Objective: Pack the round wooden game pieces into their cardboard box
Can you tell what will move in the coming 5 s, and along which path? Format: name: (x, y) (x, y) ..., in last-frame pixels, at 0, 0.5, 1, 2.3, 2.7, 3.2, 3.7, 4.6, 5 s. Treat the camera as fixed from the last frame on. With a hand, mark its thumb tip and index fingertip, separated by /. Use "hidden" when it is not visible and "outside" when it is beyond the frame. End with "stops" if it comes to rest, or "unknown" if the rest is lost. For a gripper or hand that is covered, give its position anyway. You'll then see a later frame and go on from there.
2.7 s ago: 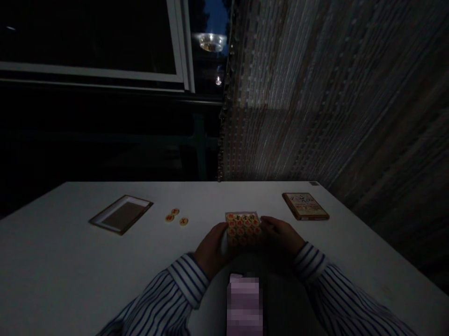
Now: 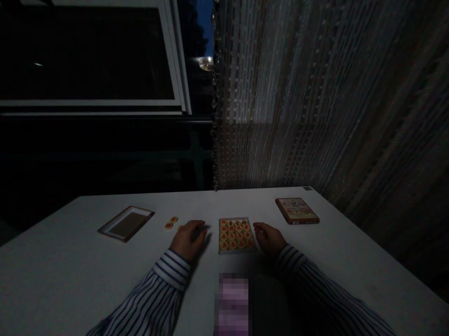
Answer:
round wooden game piece: hidden hidden hidden (184, 225) (185, 223) (187, 225) (187, 226) (204, 232) (206, 230)
left hand: (205, 231)/(205, 224) (185, 230)/(184, 222) (184, 234)/(182, 222) (185, 227)/(184, 220) (187, 227)/(185, 218) (190, 228)/(186, 218) (191, 229)/(188, 220) (206, 236)/(205, 226) (208, 232)/(206, 228)
right hand: (257, 231)/(252, 225) (258, 219)/(253, 215) (207, 225)/(202, 221) (201, 236)/(198, 233) (201, 236)/(198, 233) (203, 236)/(199, 232) (203, 232)/(199, 229) (209, 229)/(207, 229) (211, 229)/(210, 230)

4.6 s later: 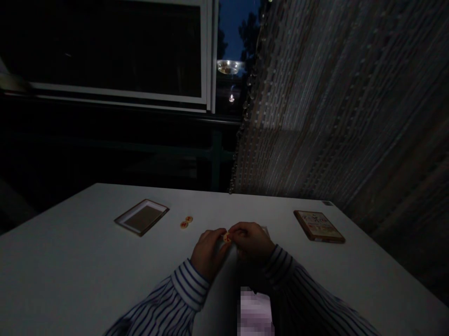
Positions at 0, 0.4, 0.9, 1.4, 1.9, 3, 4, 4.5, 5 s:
round wooden game piece: (227, 238) (228, 236) (228, 236) (229, 235) (231, 233) (251, 226) (251, 228) stops
left hand: (227, 243)/(226, 232) (230, 239)/(226, 233) (226, 236)/(225, 233) (226, 235)/(226, 231) (227, 237)/(226, 232) (233, 244)/(233, 243) stops
right hand: (231, 235)/(228, 235) (233, 236)/(230, 236) (232, 239)/(226, 234) (230, 241)/(227, 232) (233, 238)/(230, 229) (251, 226)/(251, 226) (251, 230)/(253, 231) stops

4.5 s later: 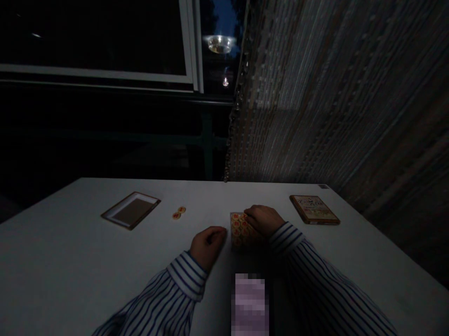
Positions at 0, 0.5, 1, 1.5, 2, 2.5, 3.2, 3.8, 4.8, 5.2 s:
left hand: (225, 233)/(227, 233) (225, 233)/(226, 233) (225, 233)/(227, 233) (225, 234)/(226, 233) (226, 233)/(227, 233) (225, 235)/(227, 233) (200, 211)/(200, 209) (183, 210)/(178, 200) (184, 209)/(182, 200) (186, 207)/(182, 198)
right hand: (248, 217)/(247, 216) (247, 217)/(245, 217) (245, 217)/(245, 218) (246, 218)/(245, 218) (246, 217)/(246, 218) (246, 210)/(245, 210) (241, 207)/(238, 205) (206, 215)/(205, 216) (206, 220)/(203, 218) (206, 220)/(205, 219)

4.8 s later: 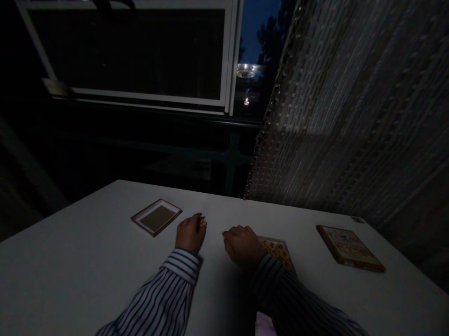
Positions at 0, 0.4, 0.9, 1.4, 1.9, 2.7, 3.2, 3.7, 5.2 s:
round wooden game piece: (203, 222) (204, 220) (209, 221) (212, 224) (215, 227) (228, 234) (234, 237) (245, 239) (259, 245)
left hand: (204, 224)/(202, 214) (207, 222)/(204, 212) (211, 225)/(207, 215) (215, 229)/(210, 218) (218, 231)/(213, 221) (228, 240)/(225, 228) (233, 243)/(231, 231) (244, 245)/(241, 231) (256, 251)/(250, 237)
right hand: (227, 239)/(223, 237) (227, 240)/(224, 238) (228, 239)/(225, 237) (229, 238)/(227, 238) (232, 235)/(229, 234) (255, 234)/(249, 230) (263, 231)/(257, 228) (268, 230)/(262, 227) (263, 245)/(256, 241)

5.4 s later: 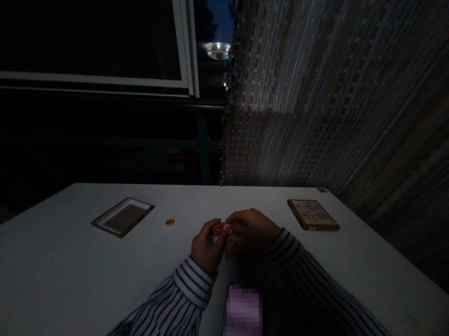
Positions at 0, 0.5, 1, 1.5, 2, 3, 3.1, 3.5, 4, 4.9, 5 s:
round wooden game piece: (227, 227) (225, 225) (225, 225) (226, 226) (225, 225) (223, 224) (223, 224) (224, 225) (227, 222) (246, 213) (247, 213)
left hand: (226, 230)/(220, 221) (225, 227)/(218, 220) (225, 227)/(224, 224) (223, 227)/(223, 225) (224, 228)/(221, 224) (221, 227)/(219, 220) (221, 227)/(220, 220) (222, 228)/(221, 222) (223, 227)/(221, 223) (227, 235)/(226, 229) (227, 234)/(226, 229)
right hand: (231, 225)/(226, 225) (231, 226)/(226, 223) (228, 227)/(225, 223) (229, 228)/(224, 226) (228, 226)/(224, 223) (227, 226)/(221, 222) (226, 229)/(221, 222) (225, 230)/(222, 222) (229, 227)/(227, 220) (247, 217)/(246, 210) (247, 217)/(247, 210)

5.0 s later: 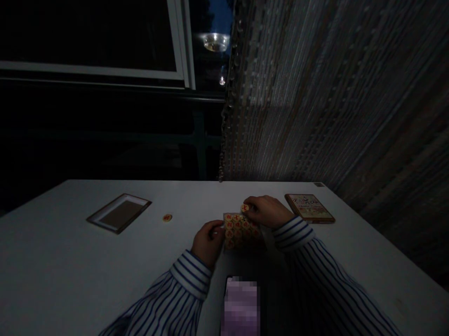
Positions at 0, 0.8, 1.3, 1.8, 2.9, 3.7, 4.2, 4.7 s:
round wooden game piece: (245, 207) (247, 212) (248, 214) stops
right hand: (245, 212)/(245, 205) (249, 216)/(247, 212) (250, 218)/(250, 217) (250, 218)/(250, 218) (248, 217)/(246, 216) (248, 217)/(246, 218) (248, 217)/(247, 217) (251, 219)/(244, 217)

